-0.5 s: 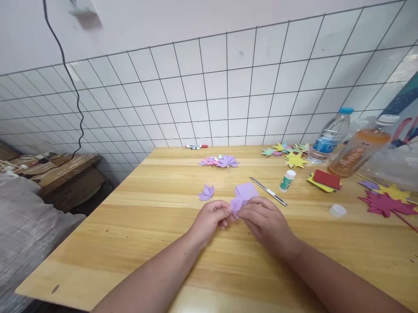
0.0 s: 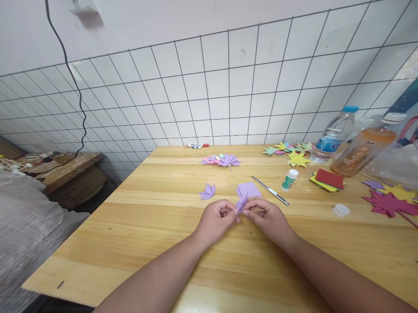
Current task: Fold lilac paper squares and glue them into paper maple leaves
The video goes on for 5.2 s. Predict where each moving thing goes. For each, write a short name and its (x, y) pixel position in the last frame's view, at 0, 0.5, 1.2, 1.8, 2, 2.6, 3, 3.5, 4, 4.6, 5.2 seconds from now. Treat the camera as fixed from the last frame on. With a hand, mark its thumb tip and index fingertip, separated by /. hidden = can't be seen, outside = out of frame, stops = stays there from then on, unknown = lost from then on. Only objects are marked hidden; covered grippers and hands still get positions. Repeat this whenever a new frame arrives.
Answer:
partly folded lilac paper: (241, 205) (241, 206) (241, 203) (240, 207) (240, 210) (241, 212) (243, 215) (243, 216) (239, 213) (237, 207) (235, 206)
left hand: (241, 211)/(238, 215) (245, 213)/(241, 218) (241, 211)/(242, 219) (242, 214)/(240, 218) (241, 215)/(239, 217) (240, 216)/(238, 223) (239, 220)/(238, 228) (236, 217)/(238, 220) (241, 216)/(240, 217) (242, 210)/(241, 210) (246, 217)/(243, 209)
right hand: (244, 211)/(243, 212) (244, 209)/(246, 213) (243, 208)/(245, 197) (242, 213)/(246, 219) (243, 214)/(247, 221) (243, 215)/(242, 216) (245, 217)/(243, 218) (251, 219)/(240, 214) (247, 216)/(241, 213) (248, 214)/(238, 212) (248, 212)/(243, 213)

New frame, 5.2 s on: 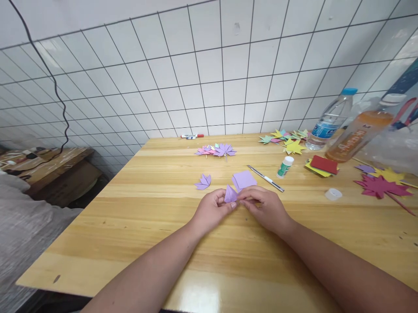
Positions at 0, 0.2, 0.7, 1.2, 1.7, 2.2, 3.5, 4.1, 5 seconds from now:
left hand: (241, 205)/(238, 198) (242, 205)/(239, 199) (242, 203)/(240, 197) (242, 206)/(240, 202) (241, 203)/(239, 204) (241, 205)/(240, 206) (237, 201)/(238, 206) (239, 207)/(236, 214) (236, 201)/(234, 204)
right hand: (243, 200)/(238, 202) (242, 200)/(240, 185) (238, 200)/(238, 194) (239, 201)/(236, 200) (238, 201)/(237, 199) (237, 204)/(238, 201) (239, 200)/(237, 201) (238, 202)/(240, 205) (241, 199)/(243, 203)

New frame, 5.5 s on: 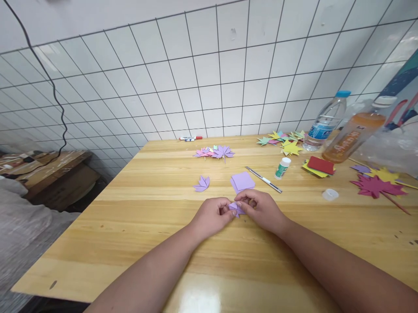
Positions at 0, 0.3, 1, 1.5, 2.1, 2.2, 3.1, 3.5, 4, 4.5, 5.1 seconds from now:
partly folded lilac paper: (236, 210) (235, 211) (236, 212) (234, 208) (231, 204) (231, 203) (230, 209) (229, 209) (228, 208) (227, 205) (229, 203)
left hand: (235, 212)/(232, 217) (233, 213)/(230, 219) (235, 214)/(236, 219) (234, 203)/(233, 204) (233, 198)/(231, 203) (232, 197)/(231, 204) (232, 199)/(230, 207) (232, 198)/(230, 210) (230, 197)/(229, 206) (230, 196)/(229, 204) (231, 196)/(231, 202)
right hand: (239, 202)/(236, 201) (239, 207)/(232, 205) (236, 209)/(230, 202) (240, 201)/(236, 199) (242, 199)/(235, 198) (241, 199)/(235, 199) (241, 204)/(233, 201) (240, 207)/(238, 209) (242, 204)/(229, 198) (238, 208)/(234, 208) (238, 204)/(235, 203)

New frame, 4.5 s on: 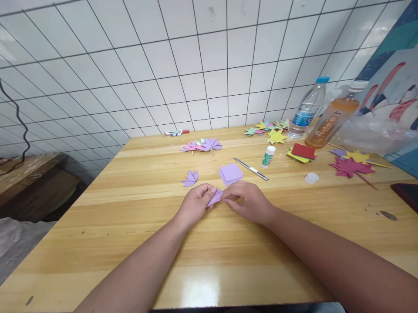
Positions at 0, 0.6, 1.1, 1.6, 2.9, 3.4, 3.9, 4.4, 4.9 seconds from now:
left hand: (218, 188)/(217, 197) (219, 188)/(219, 195) (219, 187)/(219, 194) (219, 188)/(219, 194) (220, 190)/(221, 198) (222, 195)/(224, 200) (227, 203)/(226, 200) (221, 191)/(224, 196) (220, 191)/(219, 198)
right hand: (226, 199)/(222, 200) (226, 196)/(224, 195) (227, 194)/(220, 190) (223, 195)/(220, 184) (225, 197)/(222, 195) (226, 196)/(224, 195) (225, 198)/(220, 196) (226, 195)/(223, 194) (223, 198)/(221, 200)

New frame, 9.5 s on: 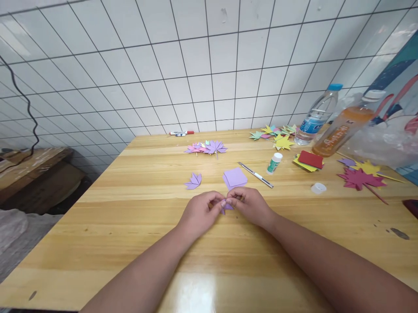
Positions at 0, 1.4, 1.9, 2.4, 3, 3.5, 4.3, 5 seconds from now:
partly folded lilac paper: (226, 205) (220, 211) (225, 201) (223, 200) (219, 201) (221, 198) (225, 202) (229, 212)
left hand: (225, 202)/(229, 203) (225, 200)/(228, 195) (229, 211)/(229, 196) (223, 203)/(227, 203) (227, 204)/(226, 207) (228, 202)/(230, 206) (227, 210)/(227, 216) (230, 213)/(231, 224)
right hand: (228, 199)/(228, 204) (229, 203)/(220, 203) (231, 196)/(229, 197) (229, 199)/(226, 196) (228, 203)/(226, 201) (231, 197)/(230, 201) (226, 209)/(222, 201) (229, 201)/(229, 209)

